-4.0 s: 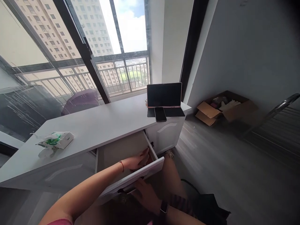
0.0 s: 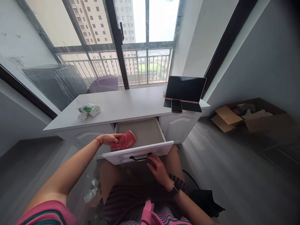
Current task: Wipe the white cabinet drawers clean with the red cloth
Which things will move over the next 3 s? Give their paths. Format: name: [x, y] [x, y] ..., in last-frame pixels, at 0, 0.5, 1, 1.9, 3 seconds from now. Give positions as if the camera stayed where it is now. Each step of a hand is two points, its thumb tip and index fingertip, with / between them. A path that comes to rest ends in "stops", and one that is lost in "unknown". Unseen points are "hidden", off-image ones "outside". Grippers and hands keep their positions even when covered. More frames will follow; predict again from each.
red cloth: [124, 141] hidden hidden [157, 149] [111, 159]
right hand: [149, 164]/[147, 158] [162, 148]/[162, 142] [161, 147]/[161, 141] [169, 140]/[163, 139] [167, 140]/[163, 140]

